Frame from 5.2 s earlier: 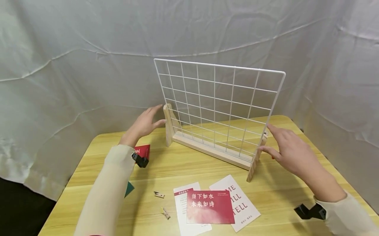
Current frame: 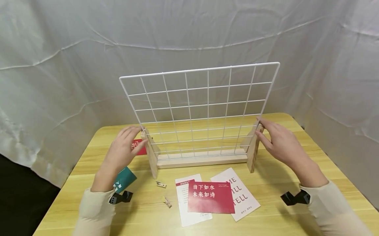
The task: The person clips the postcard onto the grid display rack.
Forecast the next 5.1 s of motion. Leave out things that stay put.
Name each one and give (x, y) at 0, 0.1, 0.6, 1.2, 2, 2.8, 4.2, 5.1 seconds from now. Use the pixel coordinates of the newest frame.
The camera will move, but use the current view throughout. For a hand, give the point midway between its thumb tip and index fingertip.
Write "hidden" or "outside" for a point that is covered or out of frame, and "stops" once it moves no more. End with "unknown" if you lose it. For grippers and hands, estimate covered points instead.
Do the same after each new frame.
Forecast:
left hand: (146, 136) (145, 136) (143, 142) (153, 161) (167, 178) (164, 186) stops
right hand: (258, 125) (258, 125) (260, 129) (257, 141) (224, 169) (219, 187) (220, 194) (220, 195)

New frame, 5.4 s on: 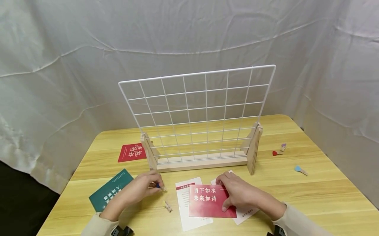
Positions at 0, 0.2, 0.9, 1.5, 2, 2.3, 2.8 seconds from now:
red postcard with two lines of white Chinese text: (212, 201) (212, 200) (214, 193) (215, 181) (219, 169) (222, 164) (225, 154)
wooden clip with dark blue heart: (161, 187) (161, 187) (163, 182) (168, 172) (175, 164) (180, 158) (185, 147)
left hand: (163, 189) (164, 188) (165, 181) (169, 172) (176, 165) (179, 158) (187, 147)
right hand: (220, 197) (219, 197) (221, 181) (227, 168) (231, 158) (234, 152) (240, 141)

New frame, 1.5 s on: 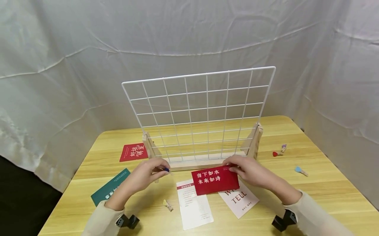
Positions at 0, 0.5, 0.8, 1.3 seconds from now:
red postcard with two lines of white Chinese text: (216, 180) (220, 169) (223, 164) (225, 154)
wooden clip with dark blue heart: (169, 171) (176, 163) (181, 158) (186, 147)
left hand: (170, 172) (177, 164) (180, 158) (188, 147)
right hand: (227, 168) (231, 157) (235, 152) (240, 141)

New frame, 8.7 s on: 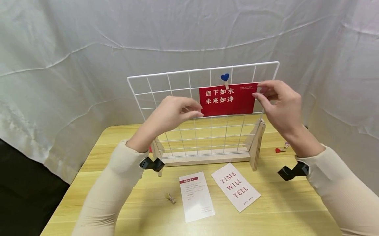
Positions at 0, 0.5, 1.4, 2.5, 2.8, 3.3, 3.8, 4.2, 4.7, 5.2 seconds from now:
left hand: (202, 114) (189, 121) (171, 140) (155, 162) (143, 165) (132, 168) (128, 172) (126, 174) (123, 178) (122, 179)
right hand: (258, 89) (261, 98) (270, 118) (283, 140) (287, 147) (292, 153) (296, 157) (296, 159) (296, 162) (297, 163)

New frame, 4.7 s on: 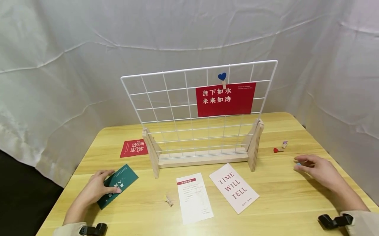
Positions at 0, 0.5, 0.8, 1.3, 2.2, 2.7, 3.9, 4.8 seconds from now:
dark green postcard: (115, 186) (116, 186) (116, 186) (116, 186) (116, 185) (117, 184) (124, 177) (123, 179)
wooden clip with light blue heart: (300, 165) (300, 166) (300, 165) (300, 166) (299, 163) (296, 160) (284, 154) (278, 147)
left hand: (119, 180) (118, 181) (118, 181) (119, 180) (121, 179) (123, 179) (123, 165) (122, 169)
right hand: (295, 162) (295, 163) (295, 163) (295, 163) (294, 160) (292, 158) (281, 153) (275, 148)

